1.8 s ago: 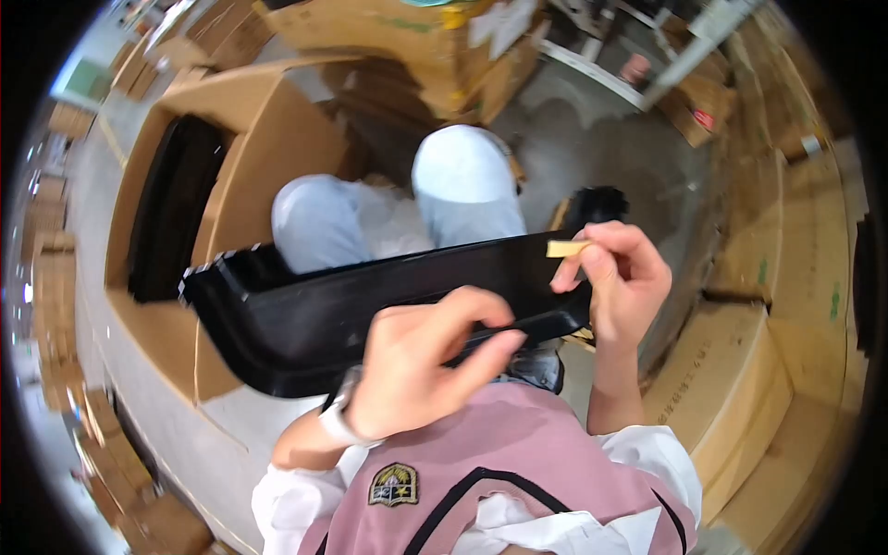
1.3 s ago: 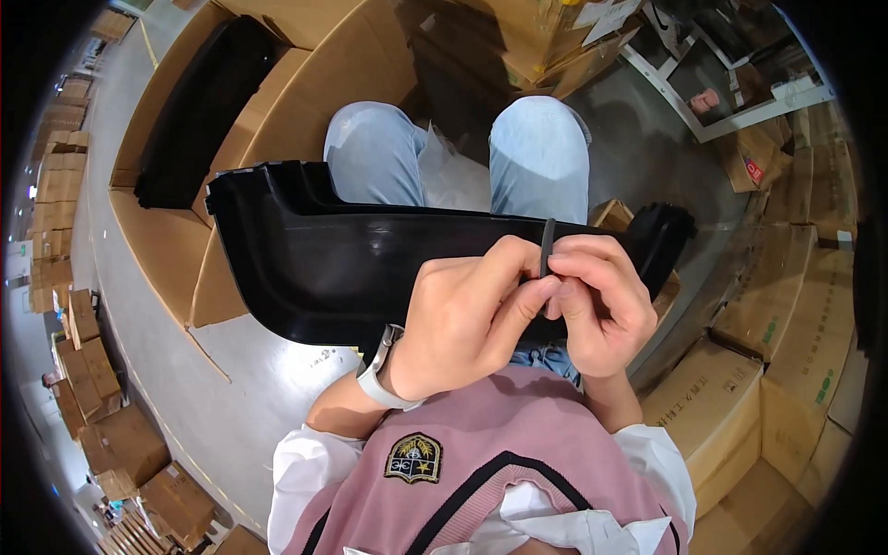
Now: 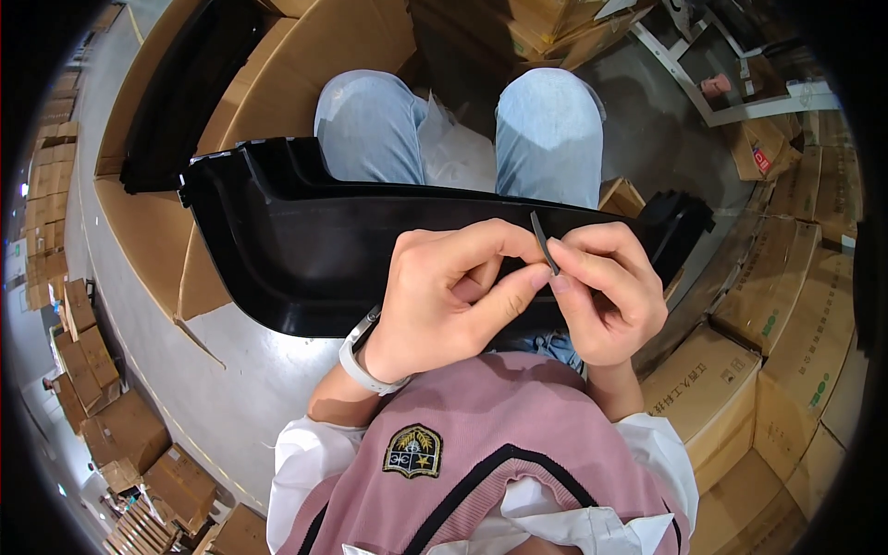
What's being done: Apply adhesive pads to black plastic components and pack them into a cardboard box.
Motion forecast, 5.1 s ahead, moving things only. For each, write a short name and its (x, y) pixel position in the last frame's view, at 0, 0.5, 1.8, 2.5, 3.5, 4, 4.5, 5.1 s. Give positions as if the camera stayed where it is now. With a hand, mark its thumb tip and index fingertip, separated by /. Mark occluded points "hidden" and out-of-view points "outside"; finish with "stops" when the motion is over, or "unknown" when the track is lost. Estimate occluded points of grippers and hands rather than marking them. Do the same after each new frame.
black plastic panel: (430, 233) (430, 233) (430, 233) (430, 233) (430, 233) (430, 233) (430, 233) (422, 263)
small gray adhesive pad: (544, 243) (537, 227) (517, 236) (530, 276) (528, 265) (527, 263) (521, 265) (529, 266)
yellow backing paper: hidden hidden (506, 220) (353, 248) (363, 247) (366, 242) (358, 242) hidden
left hand: (537, 276)/(533, 261) (533, 265)/(533, 248) (508, 265)/(500, 261) (333, 265)/(329, 258) (345, 264)/(339, 254) (345, 258)/(340, 251) (339, 255)/(335, 253) (328, 329)/(307, 330)
right hand: (551, 269)/(551, 243) (551, 251)/(553, 226) (529, 263)/(528, 234) (537, 295)/(541, 291) (527, 288)/(530, 284) (526, 285)/(530, 281) (539, 290)/(534, 285) (599, 255)/(597, 246)

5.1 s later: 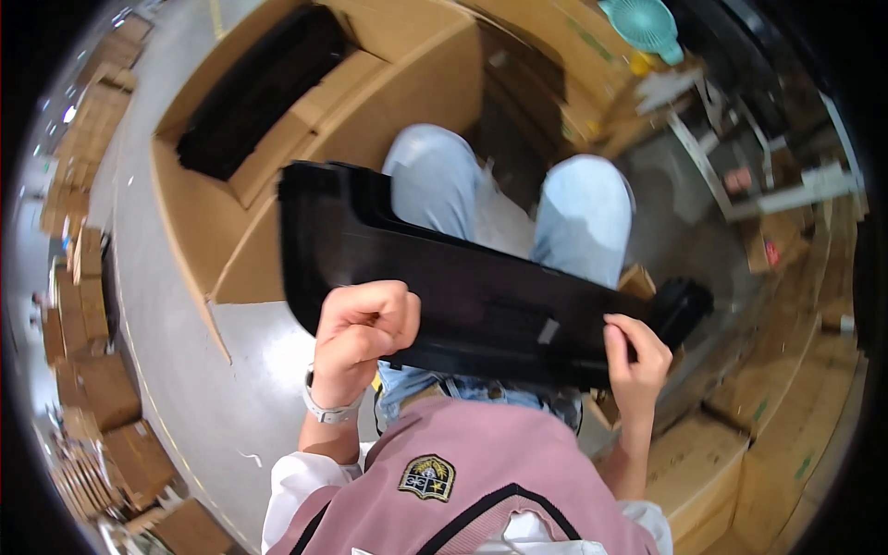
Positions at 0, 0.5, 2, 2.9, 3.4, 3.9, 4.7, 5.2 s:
black plastic panel: (479, 305) (424, 301) (520, 361) hidden hidden hidden hidden hidden
black plastic panel: hidden (314, 165) (542, 36) (504, 322) stops
small gray adhesive pad: hidden hidden (702, 479) (645, 335) (601, 325) (590, 335) (570, 354) (570, 349)
yellow backing paper: hidden hidden hidden hidden hidden (581, 331) (498, 250) (500, 251)
left hand: (390, 341)/(364, 340) (276, 127)/(276, 144) (280, 39)/(245, 49) (603, 350)/(606, 329) (585, 359)/(583, 360) (560, 328)/(561, 325) (482, 255)/(477, 257) (485, 256)/(477, 258)
right hand: (613, 328)/(613, 320) (630, 272)/(620, 250) (698, 497)/(701, 495) (663, 343)/(661, 322) (607, 338)/(615, 323) (603, 348)/(601, 329) (570, 370)/(579, 372) (568, 365)/(576, 368)

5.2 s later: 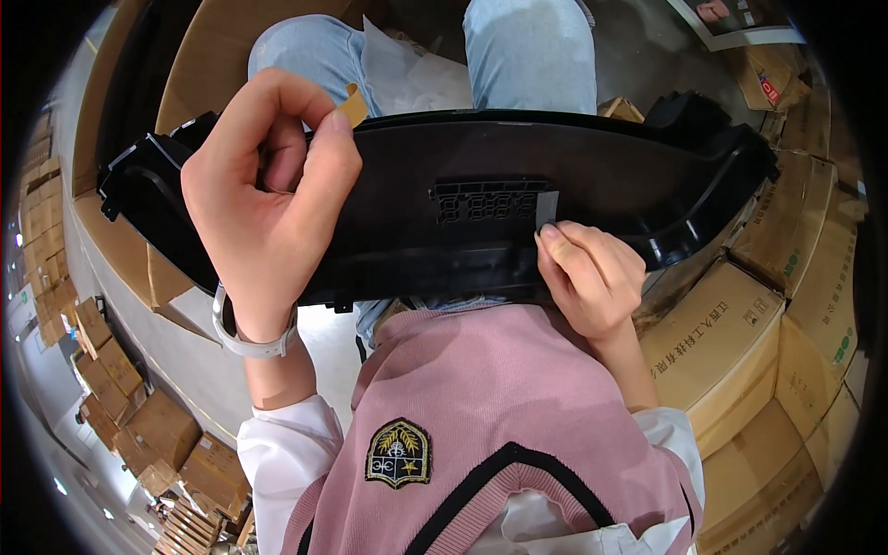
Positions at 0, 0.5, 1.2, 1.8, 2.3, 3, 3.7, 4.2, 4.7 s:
black plastic panel: (444, 201) (444, 201) (444, 201) (447, 199) (434, 188) (563, 12) hidden hidden hidden
yellow backing paper: (352, 107) (355, 106) (356, 114) (242, 365) hidden hidden hidden hidden hidden
left hand: (333, 122)/(322, 131) (336, 122)/(325, 128) (342, 122)/(329, 130) (205, 369)/(231, 360) (240, 321)/(256, 331) (387, 50)/(342, 0) outside (458, 38)/(464, 45) (474, 65)/(471, 67)
right hand: (546, 231)/(556, 234) (542, 226)/(550, 229) (563, 219)/(558, 192) (570, 161)/(528, 102) (549, 203)/(468, 121) (670, 82)/(624, 84) unknown

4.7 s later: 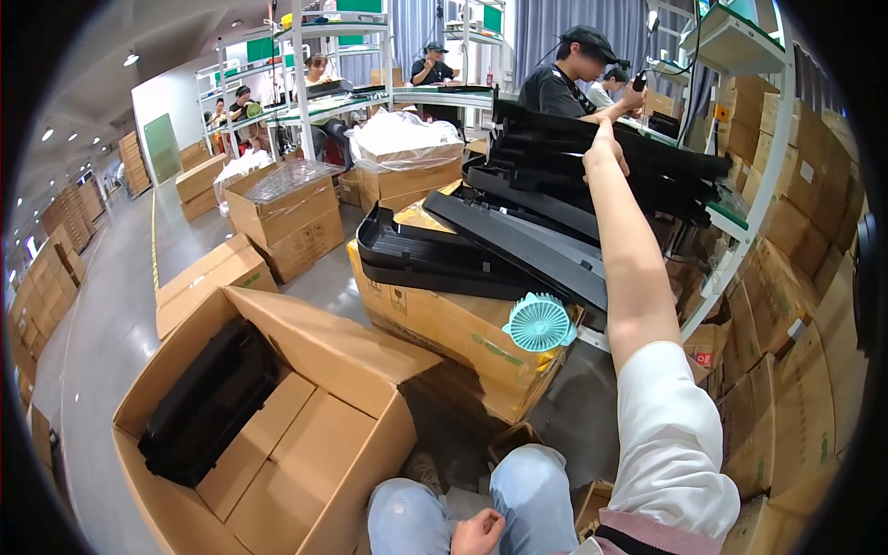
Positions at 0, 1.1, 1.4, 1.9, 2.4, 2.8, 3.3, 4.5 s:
left hand: (505, 519)/(501, 518) (506, 523)/(501, 523) (507, 523)/(502, 523) (502, 525)/(496, 526) (504, 528)/(498, 529) (514, 526)/(507, 528) (450, 523)/(442, 522) (513, 437)/(512, 446)
right hand: (592, 125)/(623, 177) (627, 181)/(637, 147) (638, 191)/(639, 170) (655, 202)/(643, 184) (648, 187)/(643, 175) (553, 351)/(547, 347) (487, 480)/(478, 469) (567, 439)/(560, 425)

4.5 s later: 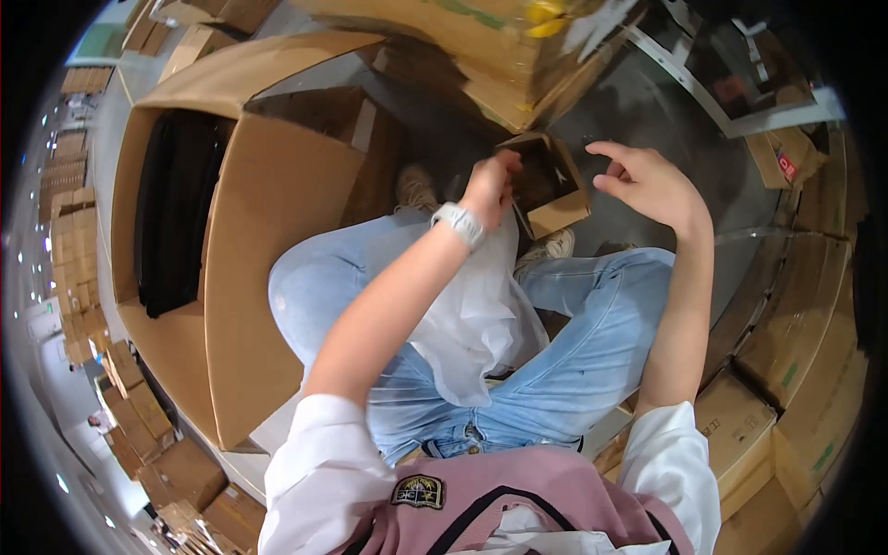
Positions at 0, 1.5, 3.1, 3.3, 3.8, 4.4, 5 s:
black plastic panel: (178, 208) (171, 220) (466, 406) (464, 400) (472, 392) (479, 431) (416, 437)
small gray adhesive pad: hidden hidden hidden hidden (624, 310) (702, 349) (415, 420)
left hand: (516, 156)/(515, 169) (201, 215)/(191, 222) (435, 403)/(415, 400) (435, 398)/(418, 394) (454, 382)/(433, 378) (478, 450)/(482, 440) (423, 448)/(416, 435)
right hand: (599, 181)/(591, 152) (557, 183)/(546, 161) (612, 312)/(623, 302) (596, 310)/(610, 298) (622, 309)/(626, 308) (719, 350)/(718, 334) (440, 429)/(413, 436)

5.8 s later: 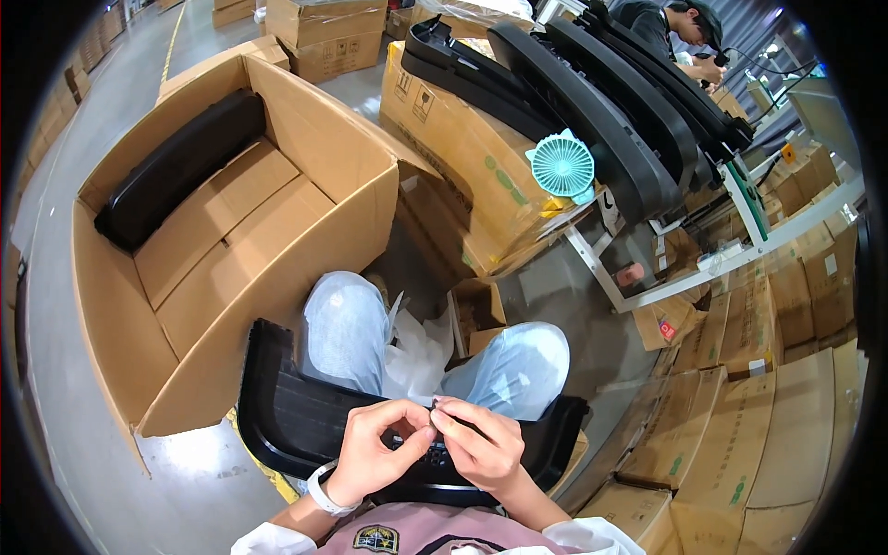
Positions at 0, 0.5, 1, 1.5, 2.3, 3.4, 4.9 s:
black plastic panel: (180, 164) (180, 164) (180, 164) (180, 164) (180, 164) (180, 164) (229, 225)
small gray adhesive pad: (434, 408) (464, 427) (462, 469) (448, 466) (445, 468) (460, 445) hidden
yellow backing paper: hidden (423, 429) (371, 407) (371, 408) (371, 411) hidden hidden
left hand: (431, 431)/(428, 426) (401, 436)/(399, 431) (360, 412)/(356, 406) (360, 414)/(354, 408) (359, 415)/(354, 411) (229, 224)/(212, 243) (200, 309)/(159, 297)
right hand: (448, 421)/(439, 411) (472, 427)/(465, 421) (467, 482)/(474, 478) (451, 481)/(458, 477) (446, 479)/(452, 477) (488, 489)/(481, 474) (629, 389)/(630, 377)

